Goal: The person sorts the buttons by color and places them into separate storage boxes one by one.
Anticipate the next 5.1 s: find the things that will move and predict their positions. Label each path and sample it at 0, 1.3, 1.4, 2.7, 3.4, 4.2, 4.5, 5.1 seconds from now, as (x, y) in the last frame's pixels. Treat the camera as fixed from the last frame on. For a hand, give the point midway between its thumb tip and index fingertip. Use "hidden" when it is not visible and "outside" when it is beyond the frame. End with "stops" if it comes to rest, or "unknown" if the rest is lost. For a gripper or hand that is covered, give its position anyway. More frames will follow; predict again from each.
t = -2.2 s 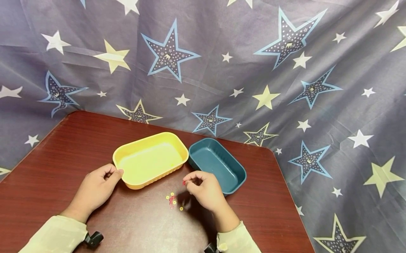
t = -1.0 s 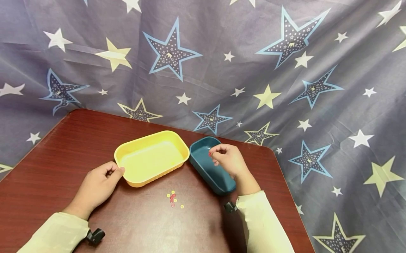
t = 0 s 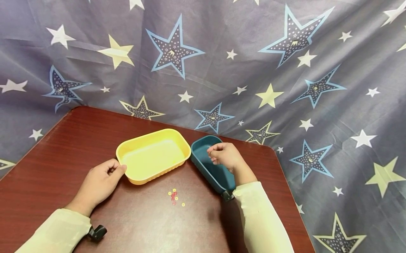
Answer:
right hand: (205, 152) (190, 172) (186, 178) (181, 201) (181, 202) (181, 203) (183, 199) (183, 195)

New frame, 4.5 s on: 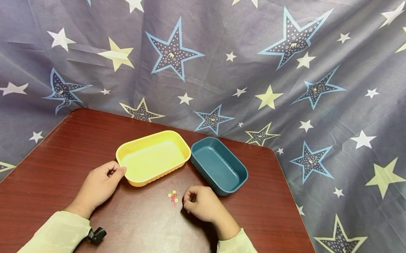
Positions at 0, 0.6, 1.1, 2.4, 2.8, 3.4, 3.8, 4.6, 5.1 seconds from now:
small yellow button: (183, 203) (185, 199) (185, 197) (186, 187) (188, 178) (189, 166) (187, 160) (181, 151) (179, 149)
right hand: (183, 201) (183, 197) (182, 195) (183, 184) (184, 176) (185, 164) (184, 158) (177, 149) (175, 147)

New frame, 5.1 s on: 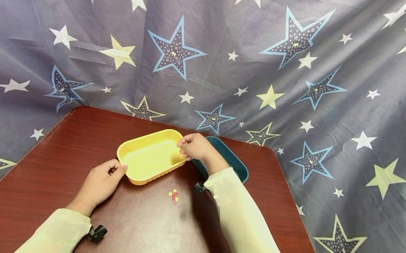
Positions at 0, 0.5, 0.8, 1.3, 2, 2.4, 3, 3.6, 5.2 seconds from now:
small yellow button: (180, 148) (178, 154) (177, 157) (174, 163) stops
right hand: (176, 146) (174, 147) (175, 148) (180, 163) (173, 196) stops

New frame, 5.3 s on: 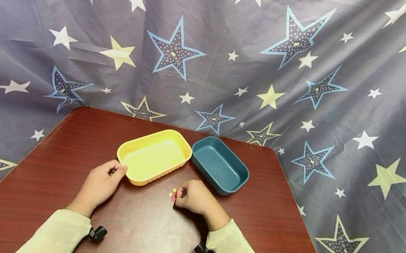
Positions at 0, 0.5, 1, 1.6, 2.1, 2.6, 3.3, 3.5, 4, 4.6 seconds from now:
small yellow button: hidden hidden (178, 195) (182, 189) (186, 182) (188, 168) (185, 157) (183, 154) (181, 151) hidden
right hand: (175, 199) (175, 197) (176, 194) (180, 187) (184, 180) (185, 167) (181, 155) (179, 153) (178, 150) (176, 154)

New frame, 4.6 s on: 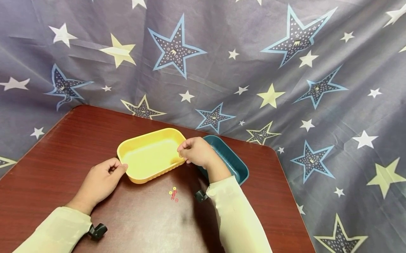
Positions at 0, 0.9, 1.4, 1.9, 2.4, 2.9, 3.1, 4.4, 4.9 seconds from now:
small red button: (176, 200) hidden hidden hidden (178, 196) (180, 193) (181, 189) (194, 170) (201, 162)
right hand: (176, 153) (173, 197) (173, 199) (173, 198) (175, 193) (176, 190) (177, 187) (189, 168) (197, 160)

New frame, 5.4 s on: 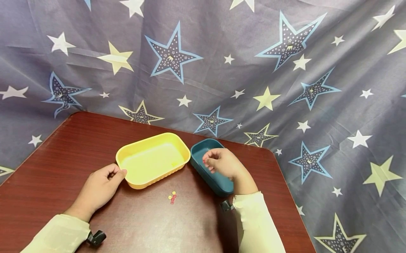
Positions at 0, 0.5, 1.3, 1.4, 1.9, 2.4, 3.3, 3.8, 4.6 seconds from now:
small red button: (206, 162) (210, 160) (212, 162) (212, 162) hidden hidden hidden (209, 169) (209, 169)
right hand: (201, 160) (206, 158) (208, 161) (208, 161) (209, 161) (206, 160) (181, 179) (171, 189) (171, 192)

